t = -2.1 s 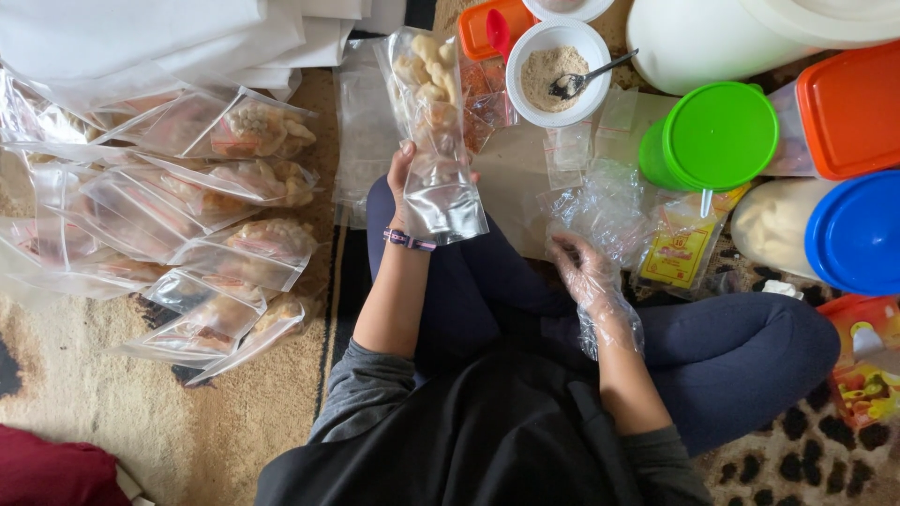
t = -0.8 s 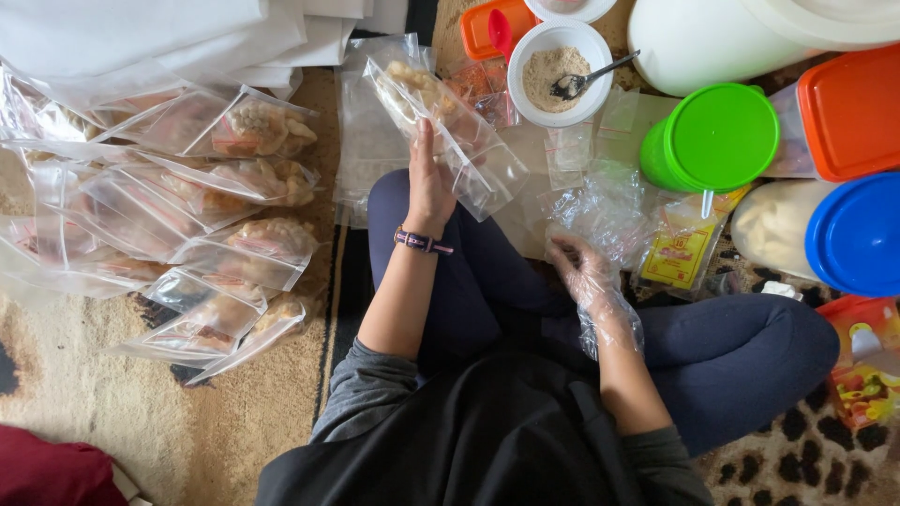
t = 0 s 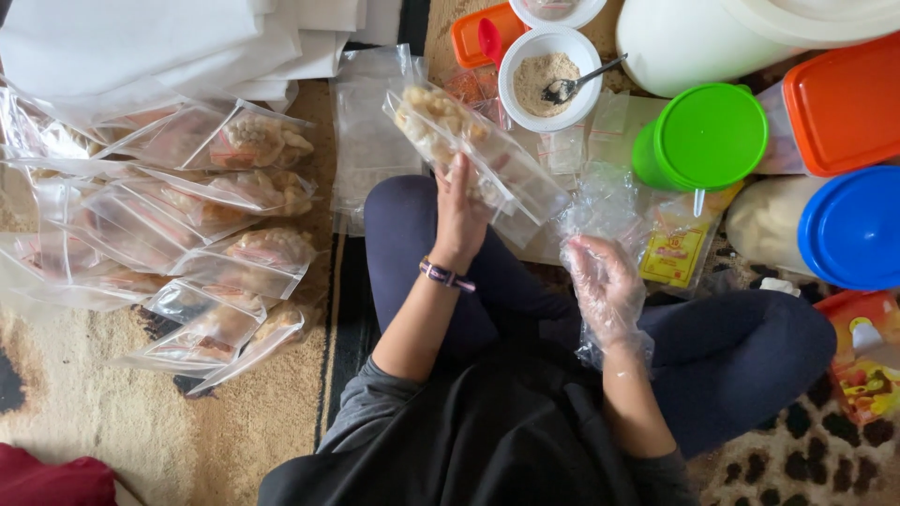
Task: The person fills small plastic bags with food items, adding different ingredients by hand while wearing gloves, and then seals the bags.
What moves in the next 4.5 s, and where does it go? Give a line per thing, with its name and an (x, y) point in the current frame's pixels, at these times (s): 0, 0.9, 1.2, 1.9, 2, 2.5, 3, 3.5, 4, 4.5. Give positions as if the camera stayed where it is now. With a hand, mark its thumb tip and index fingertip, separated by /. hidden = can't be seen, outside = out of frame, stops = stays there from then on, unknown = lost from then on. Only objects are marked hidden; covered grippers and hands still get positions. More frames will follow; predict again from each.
clear zip bag of snacks: (468, 155) (594, 234) (591, 240) (557, 243) (548, 238) (533, 233) (530, 235) (532, 233) (524, 246) (519, 247)
left hand: (461, 150)/(451, 132) (585, 252)/(548, 209) (617, 286)/(552, 219) (494, 212)/(509, 183) (496, 204)/(495, 180) (401, 186)/(312, 161) (347, 198)/(282, 205) (361, 268)/(311, 263) (354, 324)/(310, 306) (336, 353)/(323, 348)
right hand: (565, 252)/(572, 236) (613, 284)/(623, 240) (602, 270)/(616, 248) (571, 293)/(600, 246) (555, 289)/(586, 238) (528, 277)/(556, 231) (536, 283)/(565, 235) (532, 288)/(563, 237) (552, 252)/(532, 249) (544, 248)/(526, 247)

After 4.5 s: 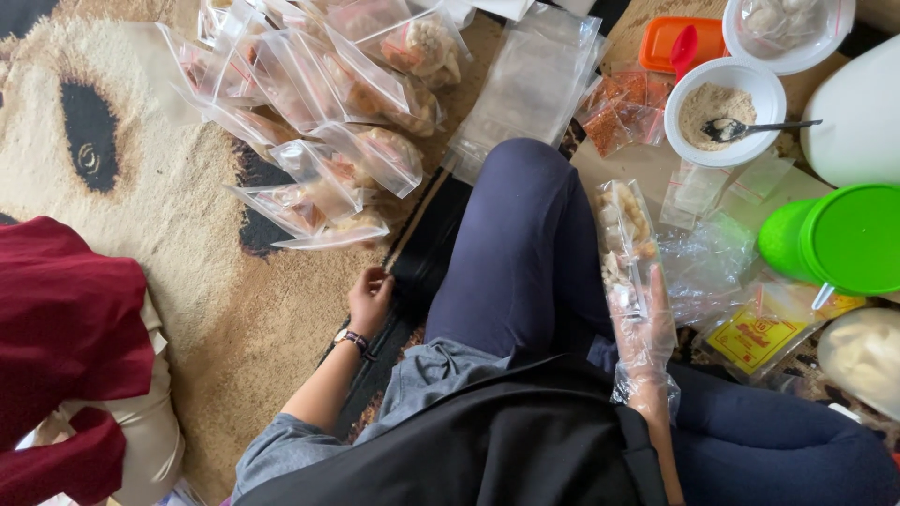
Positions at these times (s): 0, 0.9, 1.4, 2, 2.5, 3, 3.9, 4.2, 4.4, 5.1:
clear zip bag of snacks: (630, 256) (626, 244) (624, 246) (624, 247) (645, 260) (663, 250) (671, 258) (640, 257) (645, 251) (637, 219)
left hand: (390, 276)/(381, 267) (374, 245)/(361, 246) (360, 235)/(337, 220) (368, 238)/(348, 235) (494, 227)/(497, 202) (682, 212)/(663, 148) (679, 241)/(620, 190) (666, 257)/(649, 240) (666, 255)/(636, 235) (655, 226)/(631, 211)
right hand: (657, 266)/(636, 259) (606, 293)/(658, 263) (609, 287)/(651, 258) (611, 283)/(653, 256) (671, 257)/(649, 249) (668, 289)/(693, 271) (694, 285)/(669, 256) (668, 281)/(651, 262) (636, 282)/(666, 271) (639, 294)/(649, 286)

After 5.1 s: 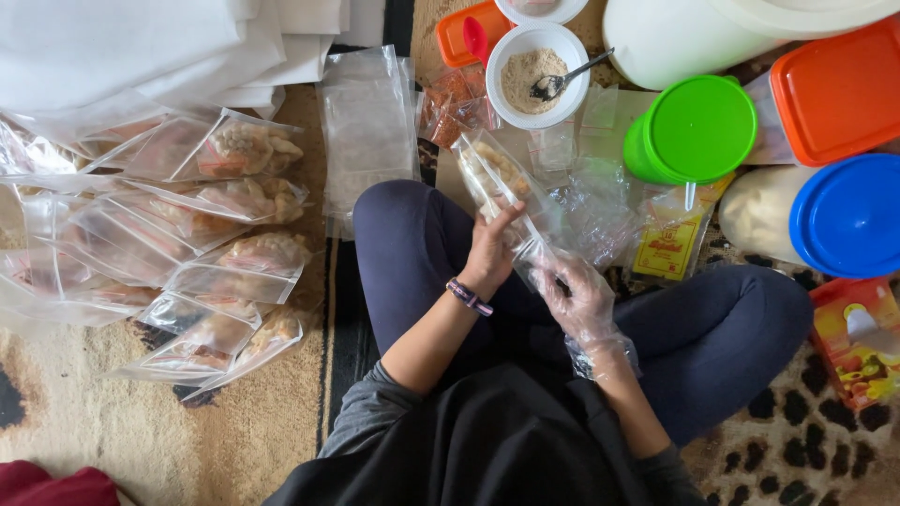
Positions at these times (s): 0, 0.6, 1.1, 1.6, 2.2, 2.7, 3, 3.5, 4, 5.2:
clear zip bag of snacks: (506, 201) (483, 177) (484, 176) (486, 177) (486, 176) (489, 185) (494, 196) (510, 199) (504, 207) (360, 128)
left hand: (525, 200)/(504, 192) (486, 165)/(467, 160) (492, 170)/(472, 165) (491, 169)/(473, 164) (490, 170)/(475, 163) (456, 179)/(504, 166) (456, 191)/(514, 181) (484, 190)/(514, 181) (475, 190)/(501, 170) (322, 128)/(354, 108)
right hand: (538, 268)/(542, 258) (562, 242)/(562, 234) (548, 237)/(551, 231) (546, 238)/(548, 231) (545, 239)/(548, 232) (548, 241)/(549, 234) (544, 246)/(549, 234) (532, 265)/(579, 217) (551, 292)/(615, 234) (448, 154)/(459, 143)

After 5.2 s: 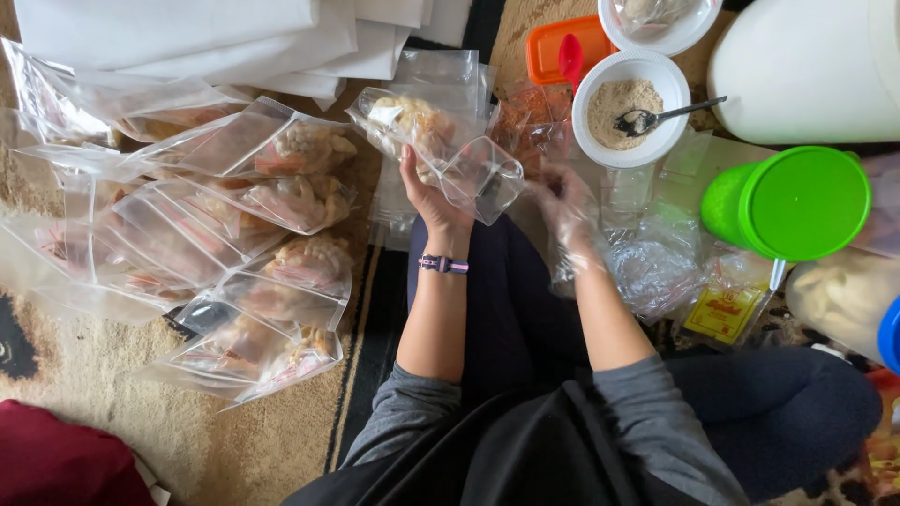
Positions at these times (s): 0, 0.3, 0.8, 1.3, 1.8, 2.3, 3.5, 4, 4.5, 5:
clear zip bag of snacks: (436, 148) (448, 151) (495, 191) (517, 194) (522, 198) (541, 220) (558, 219) (557, 221) (564, 227) (564, 233)
small sachet of red chili powder: hidden (589, 238) (648, 274) (649, 278) (599, 285) (585, 265) hidden hidden hidden hidden
left hand: (398, 146)/(431, 122) (410, 147)/(444, 126) (459, 185)/(492, 158) (492, 185)/(522, 161) (494, 185)/(526, 161) (529, 203)/(520, 181) (564, 224)/(531, 189) (562, 235)/(524, 193) (552, 235)/(522, 194) (543, 222)/(525, 187)
right hand: (520, 184)/(533, 173) (594, 247)/(606, 214) (650, 274)/(663, 246) (671, 291)/(675, 281) (614, 306)/(628, 303) (590, 279)/(605, 290) (584, 269)/(596, 262) (584, 277)/(589, 268) (592, 296)/(598, 260) (596, 344)/(594, 307)

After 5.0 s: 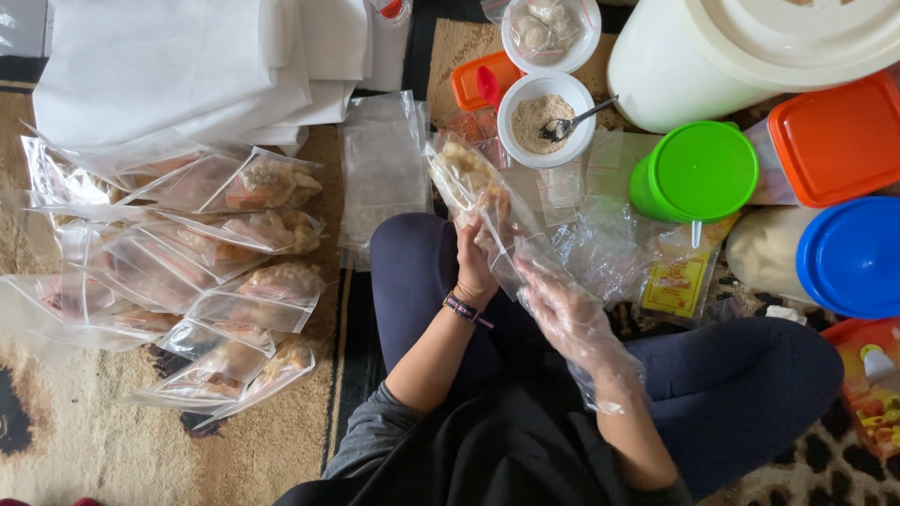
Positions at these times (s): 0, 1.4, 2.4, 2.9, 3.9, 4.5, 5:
clear zip bag of snacks: (491, 214) (628, 308) (667, 305) (630, 333) (628, 369) (616, 381) (602, 383)
small sachet of red chili powder: hidden (677, 299) (649, 314) (619, 339) (631, 388) (612, 394) (588, 385)
left hand: (478, 214)/(463, 191) (542, 287)/(559, 224) (604, 359)/(640, 274) (590, 380)/(622, 305) (594, 412)/(634, 330) (589, 417)/(627, 339) (589, 425)/(624, 356)
right hand: (524, 297)/(514, 262) (776, 297)/(763, 271) (759, 320)/(707, 277) (699, 315)/(697, 285) (670, 394)/(636, 369) (618, 394)/(592, 366) (686, 418)/(656, 368)

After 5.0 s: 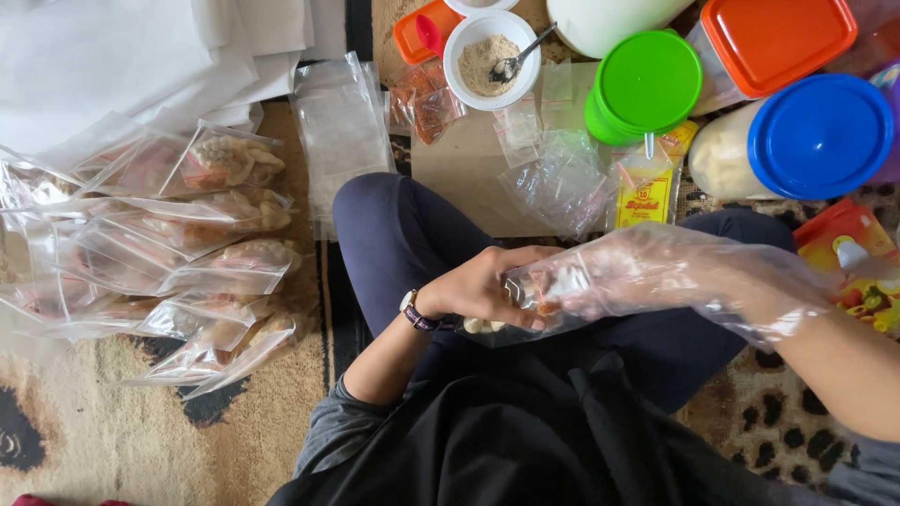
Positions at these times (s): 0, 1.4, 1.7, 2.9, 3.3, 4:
clear zip bag of snacks: (555, 290) (548, 252) (550, 240) (534, 246) (527, 246) (544, 247)
small sachet of red chili powder: (543, 294) (541, 248) (540, 238) (532, 245) stops
left hand: (542, 325)/(568, 256) (532, 278)/(547, 218) (536, 273)/(546, 213) (536, 278)/(545, 225) (535, 277)/(542, 225) (538, 285)/(548, 221)
right hand: (641, 311)/(608, 270) (615, 215)/(606, 206) (601, 197)/(598, 191) (574, 241)/(565, 227) (554, 253)/(534, 210) (559, 219)/(534, 167)

